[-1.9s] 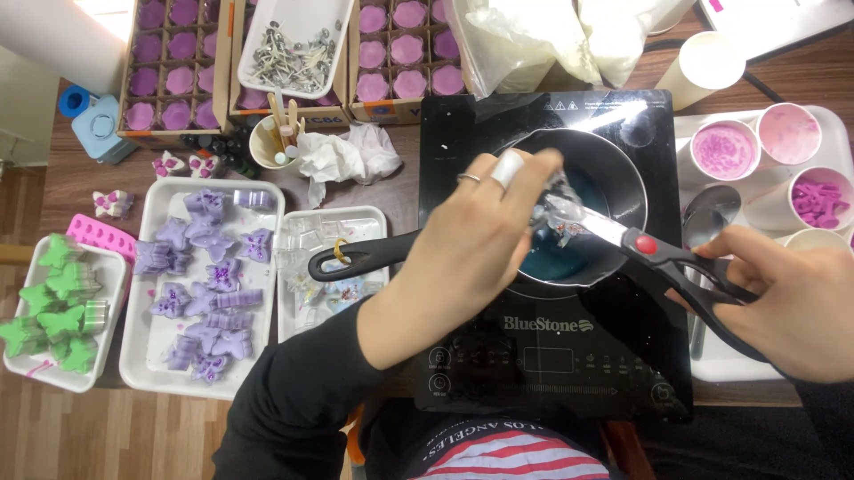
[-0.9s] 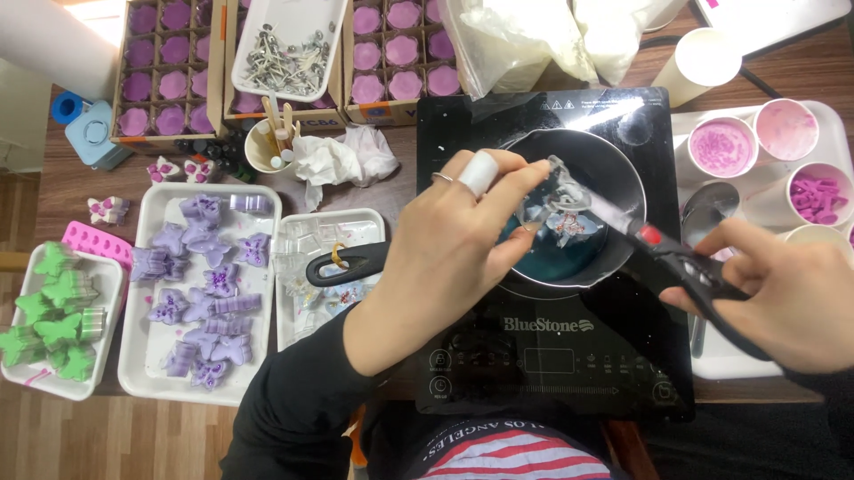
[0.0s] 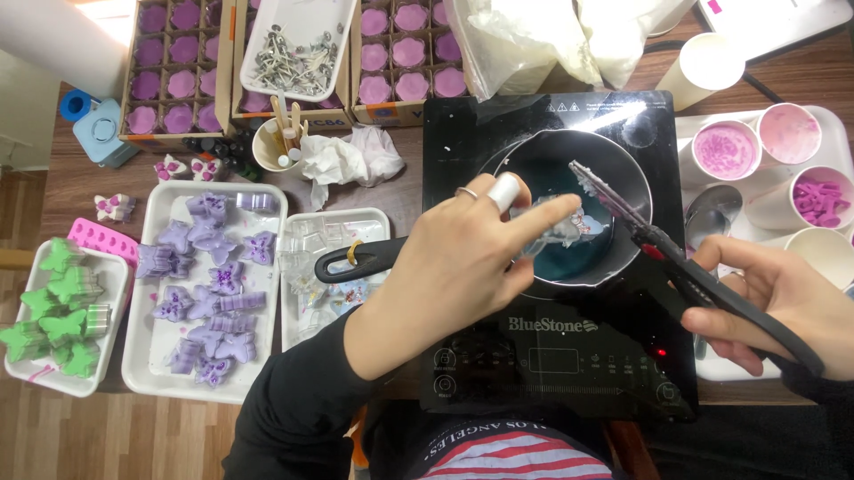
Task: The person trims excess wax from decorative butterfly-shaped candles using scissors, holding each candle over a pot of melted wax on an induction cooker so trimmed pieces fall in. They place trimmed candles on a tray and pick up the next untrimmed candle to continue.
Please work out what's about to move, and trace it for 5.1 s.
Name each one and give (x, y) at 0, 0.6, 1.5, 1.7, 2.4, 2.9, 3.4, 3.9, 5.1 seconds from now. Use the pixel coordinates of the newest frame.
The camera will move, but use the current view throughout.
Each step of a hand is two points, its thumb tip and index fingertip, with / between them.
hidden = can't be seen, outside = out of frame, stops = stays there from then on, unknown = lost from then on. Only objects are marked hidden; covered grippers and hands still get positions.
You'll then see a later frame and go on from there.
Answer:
black-handled scissors with red pivot: (653, 248) (646, 241) (472, 277) (435, 279) (371, 307) (379, 300) (387, 306) (387, 304) (397, 310)
clear plastic butterfly mold: (550, 227) (549, 215) (397, 320) (302, 331) (302, 336) hidden hidden hidden hidden
clear plastic butterfly mold: hidden hidden (305, 279) (305, 279) (305, 279) (305, 279) (308, 279) (308, 286) (296, 340)
light blue butterfly candle with gold decoration: hidden hidden (305, 279) (305, 279) (305, 279) (305, 279) (309, 282) (309, 294) (299, 339)
left hand: (521, 250)/(571, 198) (533, 246)/(542, 174) (406, 351)/(389, 286) (313, 340)/(284, 300) (310, 345)/(286, 315) (299, 314)/(279, 294) (318, 298)/(282, 267) (324, 301)/(266, 263) (315, 366)/(241, 301)
right hand: (688, 314)/(701, 294) (667, 309)/(680, 299) (461, 349)/(473, 313) (432, 345)/(450, 308) (380, 350)/(391, 308) (387, 341)/(400, 300) (391, 346)/(405, 303) (392, 343)/(406, 302) (398, 353)/(413, 304)

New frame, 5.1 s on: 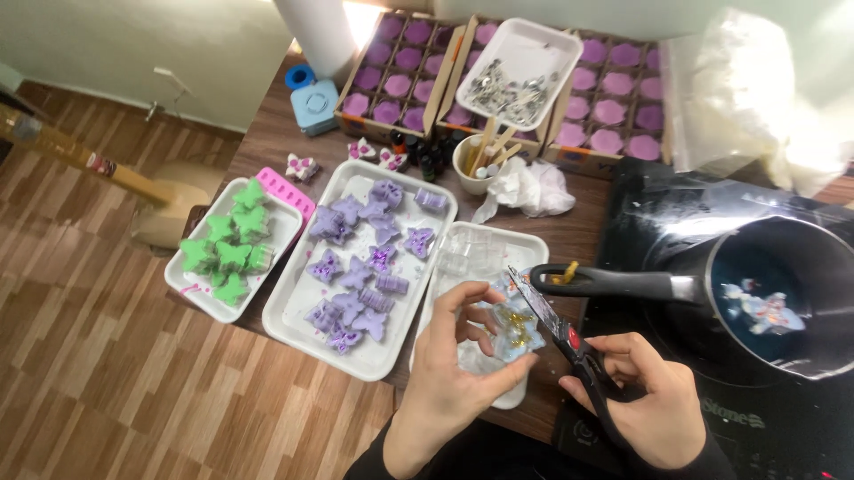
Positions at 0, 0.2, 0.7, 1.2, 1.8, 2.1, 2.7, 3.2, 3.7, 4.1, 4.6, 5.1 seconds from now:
black-handled scissors with red pivot: (571, 340) (599, 339) (724, 373) (825, 383) outside outside (852, 349) (835, 344) (836, 342) (824, 358) (812, 354) (813, 354)
clear plastic butterfly mold: (514, 333) (552, 345) (674, 367) (752, 301) (790, 269) (781, 263) (789, 253) (790, 254) (809, 253) (798, 271) (788, 268) (791, 266)
light blue butterfly candle with gold decoration: (518, 333) (556, 346) (678, 366) (760, 303) (797, 271) (789, 263) (798, 254) (799, 255) (819, 249) (808, 274) (796, 269) (797, 267)
left hand: (530, 363)/(486, 282) (579, 382)/(549, 301) (697, 413)/(686, 323) (781, 353)/(779, 275) (821, 268)/(814, 257) (818, 248)/(803, 259) (822, 232)/(797, 251) (822, 233)/(801, 247) (851, 246)/(827, 238) (812, 301)/(816, 254) (798, 298)/(802, 249) (798, 292)/(802, 244)
right hand: (564, 382)/(588, 339) (593, 388)/(615, 345) (706, 421)/(737, 373) (846, 431)/outside outside outside outside outside outside outside outside outside

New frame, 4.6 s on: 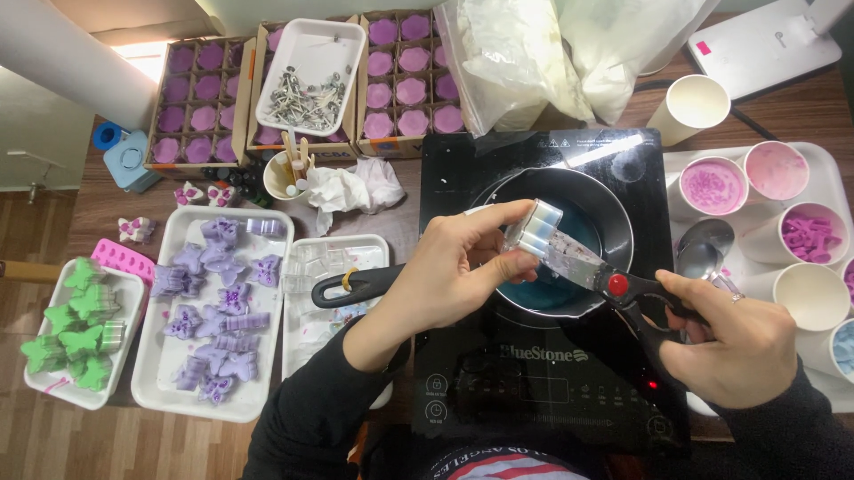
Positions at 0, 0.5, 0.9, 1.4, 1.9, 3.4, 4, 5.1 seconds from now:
black-handled scissors with red pivot: (617, 284) (619, 284) (629, 283) (630, 285) (624, 284) (635, 285) (646, 280) (641, 289)
left hand: (533, 262)/(539, 207) (527, 258)/(538, 203) (538, 256)/(547, 202) (552, 260)/(548, 199) (551, 258)/(551, 199) (525, 249)/(515, 204) (517, 257)/(534, 221) (508, 251)/(520, 208)
right hand: (676, 329)/(666, 270) (670, 320)/(667, 271) (685, 322)/(672, 271) (684, 324)/(672, 274) (660, 315)/(662, 271) (653, 337)/(676, 295) stops

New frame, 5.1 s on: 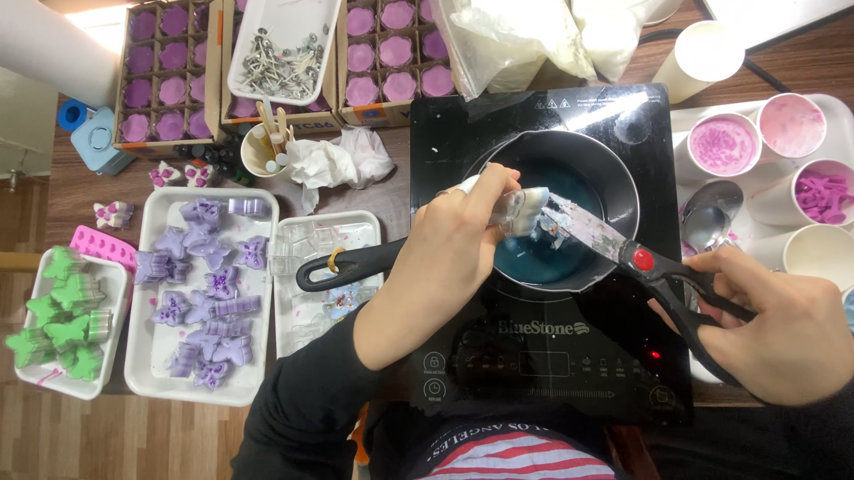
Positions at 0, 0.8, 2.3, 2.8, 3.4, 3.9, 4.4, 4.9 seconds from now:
black-handled scissors with red pivot: (643, 261) (641, 252) (619, 273) (613, 282) (629, 274) (640, 271) (631, 250) (589, 256)
clear plastic butterfly mold: (519, 211) (525, 209) (521, 202) (527, 203) (524, 194) (513, 207) (513, 210) (545, 230)
light blue butterfly candle with gold decoration: (530, 211) (535, 209) (538, 197) (542, 200) (532, 200) (526, 204) (529, 207) (569, 231)
left hand: (501, 227)/(513, 181) (513, 224)/(524, 177) (544, 222)/(519, 211) (546, 218)/(521, 209) (547, 226)/(519, 186) (522, 236)/(510, 184) (524, 242)/(506, 189) (564, 270)/(549, 214)
right hand: (657, 307)/(685, 267) (706, 299)/(704, 240) (636, 341)/(650, 306) (619, 350)/(641, 325) (635, 338)/(658, 312) (660, 338)/(675, 301) (645, 326)/(662, 303) (601, 328)/(588, 317)

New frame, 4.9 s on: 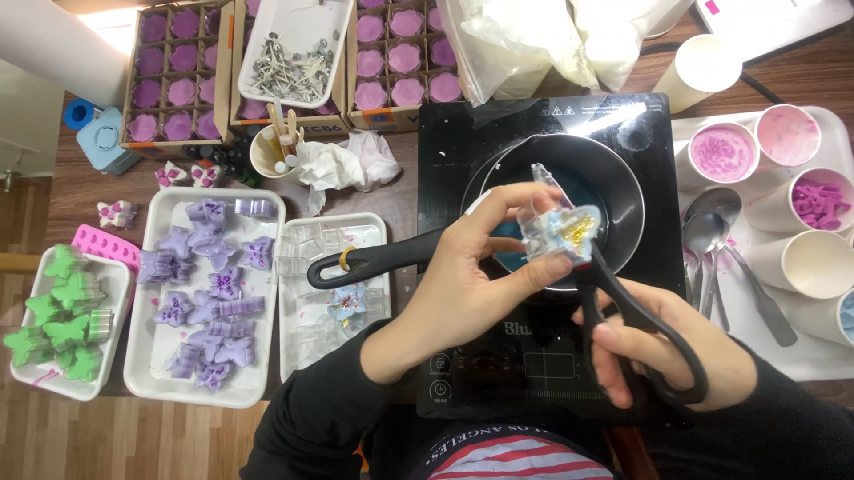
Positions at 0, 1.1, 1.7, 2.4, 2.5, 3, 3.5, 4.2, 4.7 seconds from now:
black-handled scissors with red pivot: (587, 260) (520, 248) (513, 246) (498, 243) (497, 243) (499, 237) (496, 229) (558, 222) (607, 221)
clear plastic butterfly mold: (548, 231) (557, 240) (560, 250) (548, 243) (546, 242) (550, 243) (553, 224) (624, 203) (551, 220)
light blue butterfly candle with gold decoration: (571, 232) (580, 242) (577, 252) (578, 246) (587, 244) (580, 223) hidden hidden hidden
left hand: (567, 270)/(552, 216) (574, 277)/(557, 211) (579, 291)/(571, 226) (565, 276)/(550, 224) (562, 275)/(550, 222) (559, 276)/(552, 216) (562, 261)/(544, 203) (633, 248)/(603, 182) (558, 257)/(547, 192)
right hand: (599, 329)/(585, 320) (603, 306)/(594, 277) (609, 268)/(592, 241) (599, 258)/(595, 235) (605, 250)/(603, 228) (596, 231)/(595, 215) (616, 273)/(611, 255) (602, 280)/(554, 299) (652, 341)/(620, 323)

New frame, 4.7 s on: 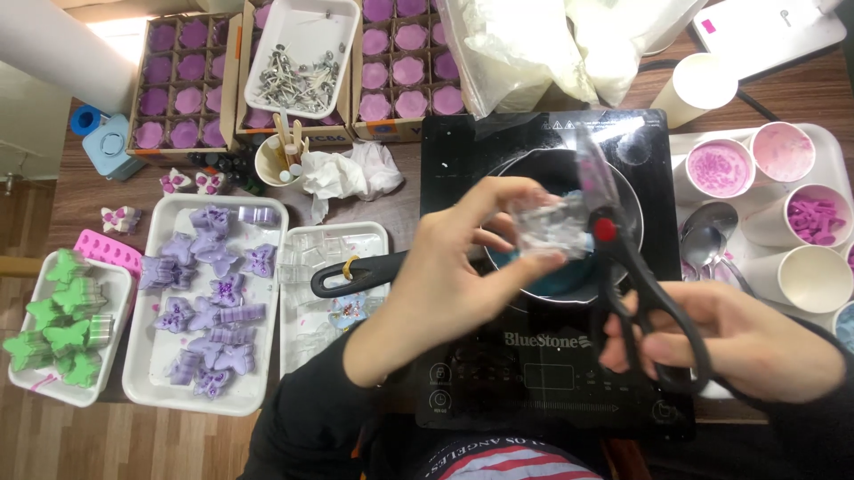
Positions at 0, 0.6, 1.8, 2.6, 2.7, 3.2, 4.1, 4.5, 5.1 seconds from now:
black-handled scissors with red pivot: (604, 229) (628, 286) (609, 280) (618, 285) (619, 278) (621, 274) (636, 260) (669, 268) (655, 270)
clear plastic butterfly mold: (551, 227) (519, 219) (539, 221) (534, 216) (534, 211) (539, 223) (547, 220) (543, 201) (534, 206)
left hand: (558, 262)/(547, 199) (510, 238)/(526, 190) (513, 227)/(549, 203) (513, 223)/(542, 199) (509, 220)/(538, 195) (526, 240)/(539, 210) (517, 221)/(528, 194) (532, 228)/(535, 173) (534, 236)/(525, 227)
right hand: (650, 347)/(617, 330) (711, 365)/(702, 343) (670, 354)/(684, 337) (679, 356)/(694, 342) (676, 355)/(692, 338) (685, 351)/(690, 330) (703, 344)/(710, 328) (720, 352)/(750, 336) (706, 353)/(735, 340)

